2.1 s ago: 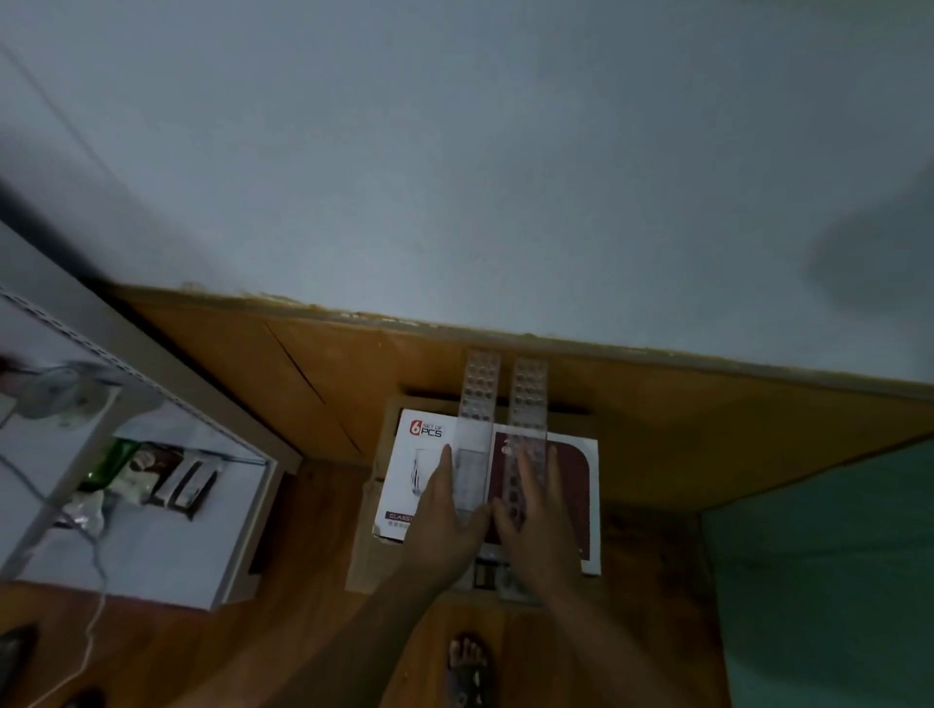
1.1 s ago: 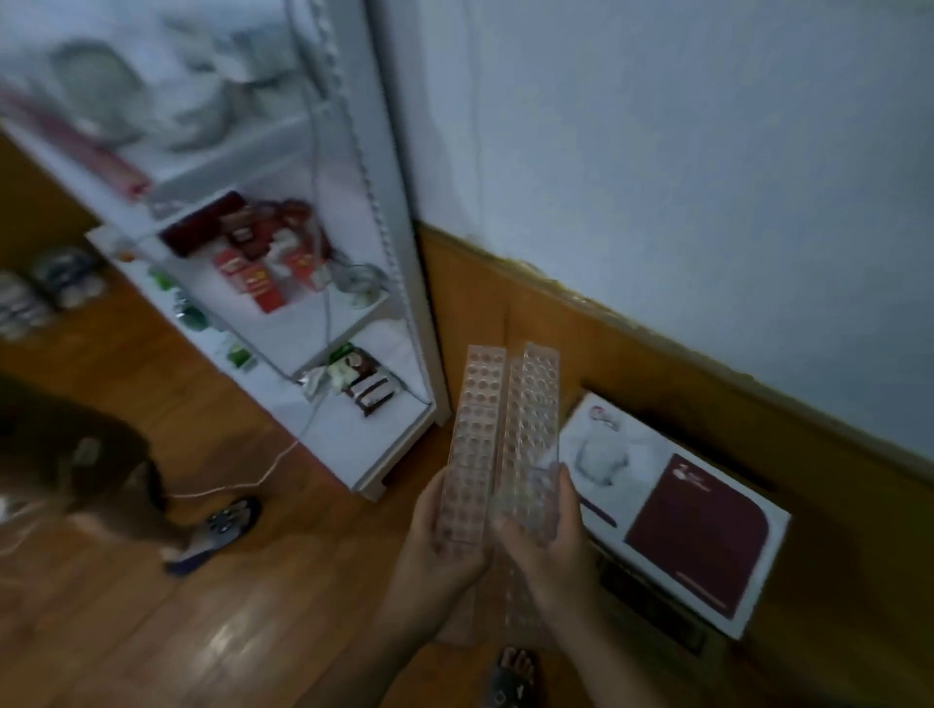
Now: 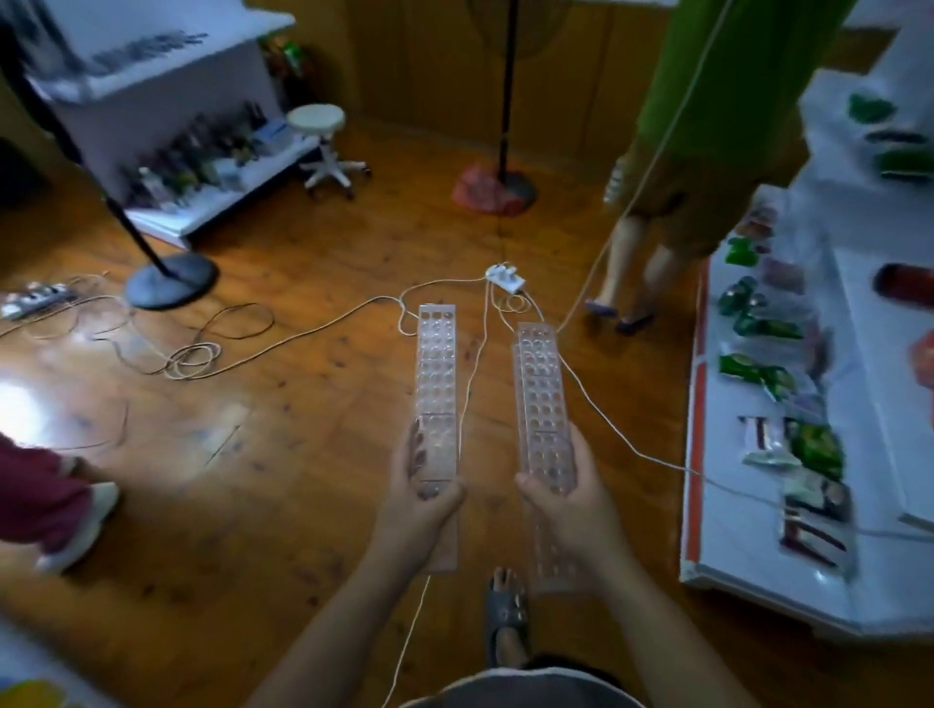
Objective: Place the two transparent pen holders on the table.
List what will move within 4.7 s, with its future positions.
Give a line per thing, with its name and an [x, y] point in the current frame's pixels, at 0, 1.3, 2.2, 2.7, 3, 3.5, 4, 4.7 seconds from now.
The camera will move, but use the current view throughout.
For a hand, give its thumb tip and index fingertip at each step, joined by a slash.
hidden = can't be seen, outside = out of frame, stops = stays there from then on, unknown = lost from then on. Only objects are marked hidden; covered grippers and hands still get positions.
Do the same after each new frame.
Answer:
transparent pen holder: [436, 431] [282, 149] [216, 72] [223, 31] [249, 22] [247, 3] outside outside
transparent pen holder: [547, 445] [336, 145] [257, 74] [259, 33] [273, 28] [271, 8] outside [257, 2]
left hand: [468, 481]/[420, 414] [303, 158]/[273, 148] [231, 79]/[205, 70] [235, 38]/[217, 28] [258, 32]/[243, 17] [257, 12]/outside [242, 2]/outside [248, 0]/[229, 0]
right hand: [515, 473]/[561, 413] [327, 160]/[340, 140] [248, 79]/[260, 71] [252, 40]/[266, 31] [266, 32]/[277, 23] [265, 11]/[270, 2] outside [254, 1]/outside

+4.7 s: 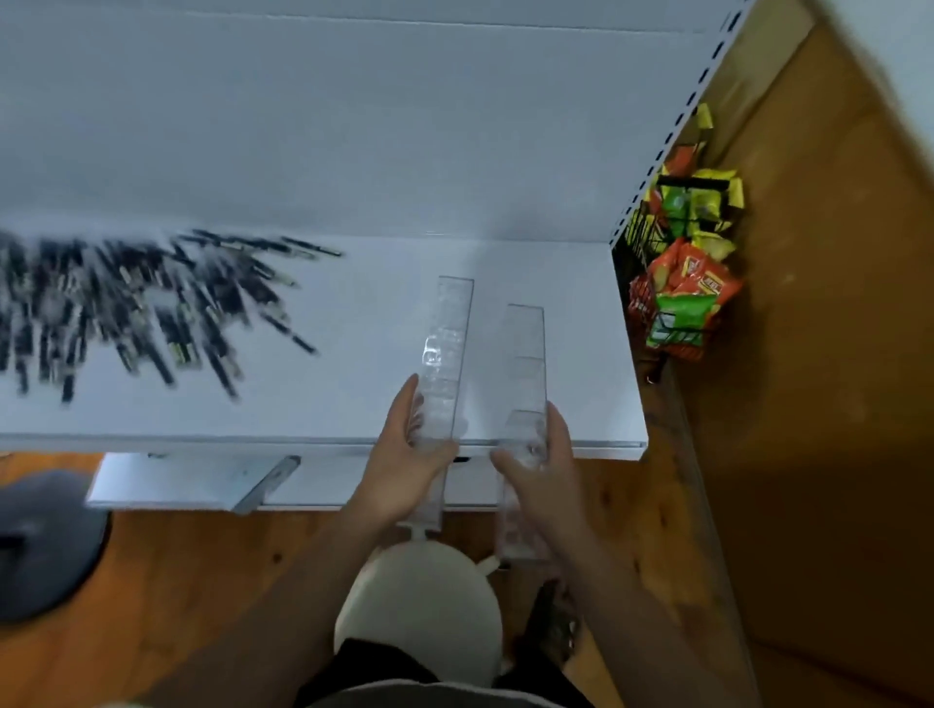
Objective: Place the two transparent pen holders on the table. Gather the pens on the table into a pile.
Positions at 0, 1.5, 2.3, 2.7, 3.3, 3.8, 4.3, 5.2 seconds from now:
transparent pen holder: [439, 397] [486, 304] [495, 272] stops
transparent pen holder: [524, 423] [492, 319] stops
left hand: [458, 440]/[415, 372] [394, 290]/[375, 285] [405, 251]/[387, 249] [353, 282]/[347, 282] [16, 402]/[30, 383] outside outside outside
right hand: [489, 449]/[541, 396] [574, 294]/[585, 292] [573, 269]/[594, 258] [537, 250]/[553, 238] [154, 367]/[201, 349] [59, 432]/[125, 400] outside outside

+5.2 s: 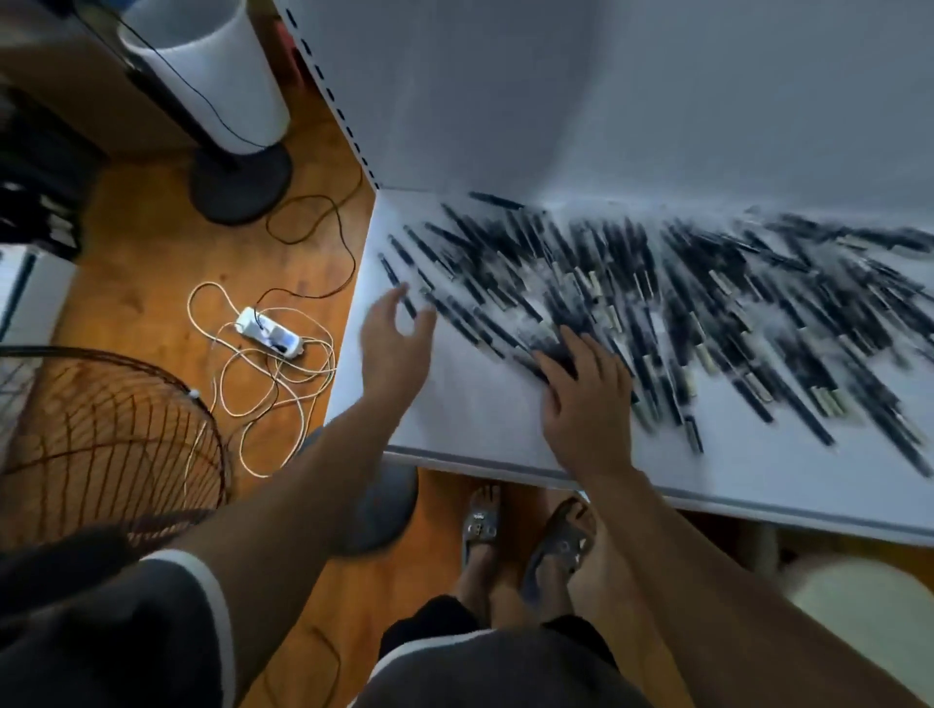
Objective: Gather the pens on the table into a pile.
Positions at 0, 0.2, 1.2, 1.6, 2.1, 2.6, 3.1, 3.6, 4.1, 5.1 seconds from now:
pile of black pens: [657, 299] [653, 303] [678, 306] [694, 308] [689, 312] [688, 309] [691, 299] [684, 295] [692, 289] [717, 301]
left hand: [427, 300]/[401, 281] [460, 274]/[415, 248] [521, 290]/[502, 251] [511, 222]/[486, 187] [535, 249]/[516, 214] [593, 280]/[572, 234] [647, 307]/[631, 255] [719, 308]/[705, 263] [760, 290]/[739, 256] [701, 278]/[654, 242]
right hand: [554, 386]/[543, 357] [555, 384]/[556, 347] [528, 365]/[548, 312] [547, 363]/[574, 320] [557, 362]/[591, 319] [586, 365]/[623, 323] [633, 375]/[679, 328] [864, 359]/[907, 335] outside [891, 347]/[911, 326]

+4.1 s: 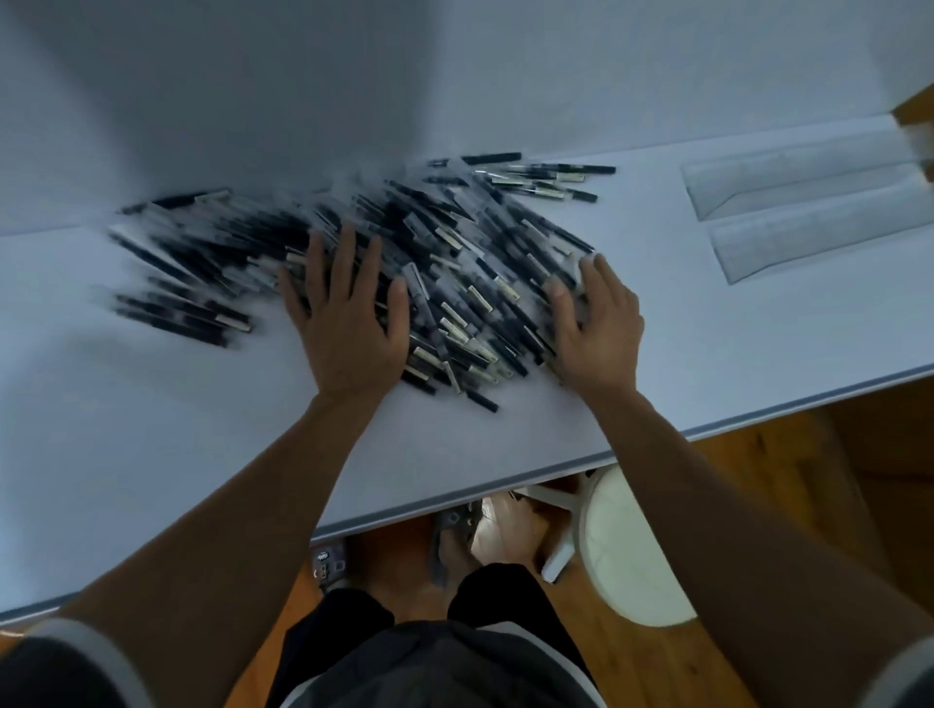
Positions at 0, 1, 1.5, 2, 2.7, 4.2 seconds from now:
pile of black pens: [401, 270] [402, 276] [402, 282] [445, 273] [502, 246] [508, 263]
left hand: [391, 274]/[367, 239] [322, 278]/[269, 246] [325, 265]/[285, 238] [388, 252]/[351, 228] [462, 240]/[428, 210] [199, 240]/[166, 208]
right hand: [558, 284]/[582, 256] [523, 298]/[544, 269] [500, 295]/[533, 265] [482, 350]/[526, 283] [536, 343]/[579, 265] [532, 340]/[577, 262]

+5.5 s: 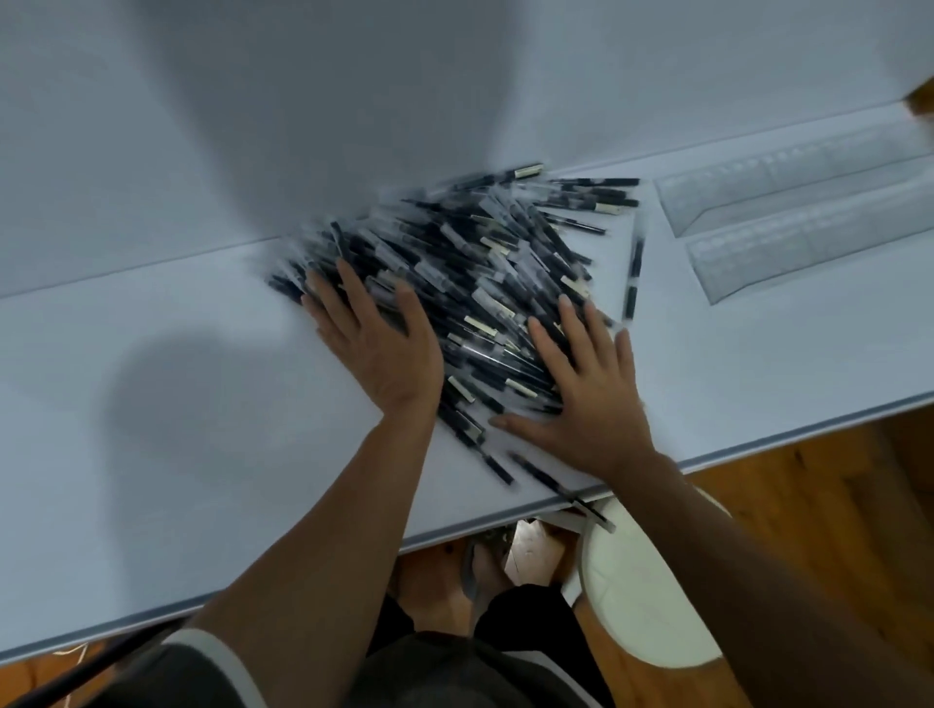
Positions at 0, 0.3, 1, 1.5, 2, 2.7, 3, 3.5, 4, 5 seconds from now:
pile of black pens: [460, 285] [455, 272] [467, 274] [473, 269] [477, 268] [471, 273] [477, 271] [458, 280] stops
black pen with clear cap: hidden hidden hidden hidden hidden hidden [557, 339] [554, 353] [530, 339] [549, 359]
black pen with clear cap: hidden hidden hidden hidden hidden hidden hidden [301, 347] [296, 345] [349, 312]
black pen with clear cap: hidden hidden hidden hidden hidden hidden hidden [289, 357] [283, 356] [347, 344]
left hand: [398, 282]/[339, 265] [403, 274]/[340, 262] [395, 278]/[343, 262] [424, 284]/[380, 255] [424, 280]/[378, 255] [428, 281]/[381, 253] [447, 278]/[398, 241] [505, 370]/[515, 339] [325, 324]/[257, 336] [369, 347]/[360, 340]
right hand: [495, 413]/[534, 318] [516, 368]/[541, 288] [510, 398]/[555, 326] [519, 376]/[538, 294] [583, 315]/[614, 268] [553, 233]/[588, 198] [583, 274]/[593, 231] [575, 349]/[554, 335] [538, 346]/[523, 332] [534, 371]/[530, 350]

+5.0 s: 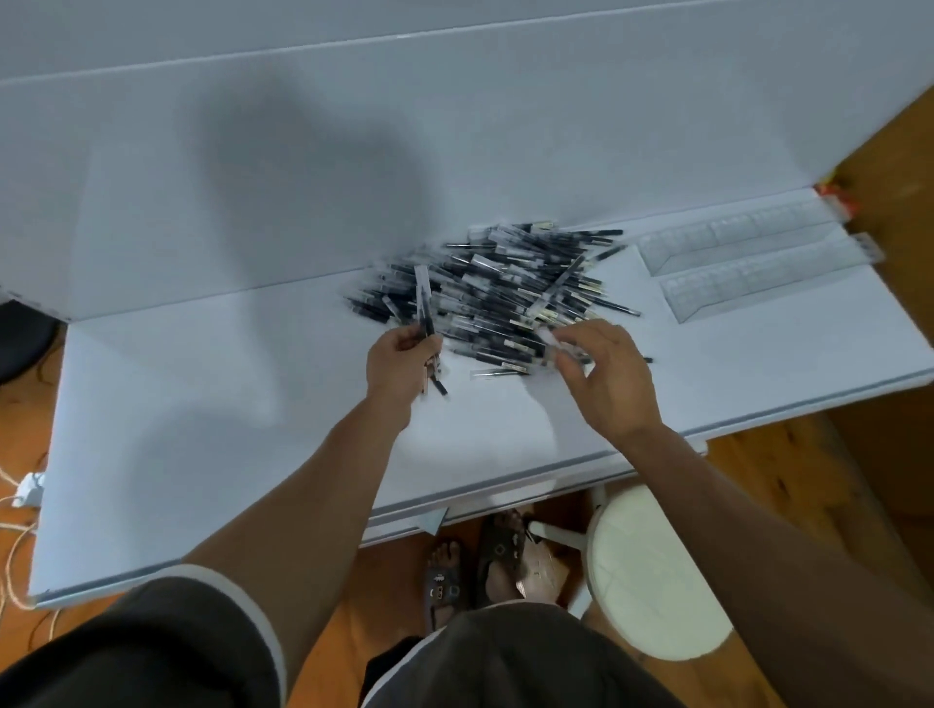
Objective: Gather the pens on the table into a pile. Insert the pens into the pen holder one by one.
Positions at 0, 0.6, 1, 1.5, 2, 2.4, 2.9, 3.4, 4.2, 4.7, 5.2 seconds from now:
black pen with clear cap: [566, 347] [767, 450] [871, 505] [849, 393] [835, 278] [789, 266] [756, 235] [739, 253] [787, 314] stops
black pen with clear cap: [428, 314] [621, 381] [688, 458] [723, 381] [721, 239] [707, 215] [690, 230] [694, 233] [729, 241] [778, 195] [734, 203]
black pen with clear cap: [425, 336] [599, 400] [674, 486] [713, 408] [708, 269] [692, 239] [675, 257] [682, 257] [703, 269] [691, 260] [693, 262]
left hand: [439, 340]/[432, 335] [618, 402]/[611, 398] [679, 477]/[673, 463] [714, 399]/[711, 387] [705, 262]/[710, 245] [686, 234]/[688, 214] [679, 247]/[675, 224] [683, 245]/[684, 227] [703, 260]/[710, 239] [692, 250]/[688, 230] [691, 249]/[690, 234]
right hand: [557, 352]/[554, 339] [769, 429]/[765, 416] [852, 476]/[848, 471] [823, 374]/[814, 371] [786, 247]/[791, 240] [770, 204]/[770, 198] [729, 179]/[724, 175] [689, 216]/[700, 215] [720, 242]/[712, 244] [777, 186]/[770, 186] [729, 193]/[729, 196]

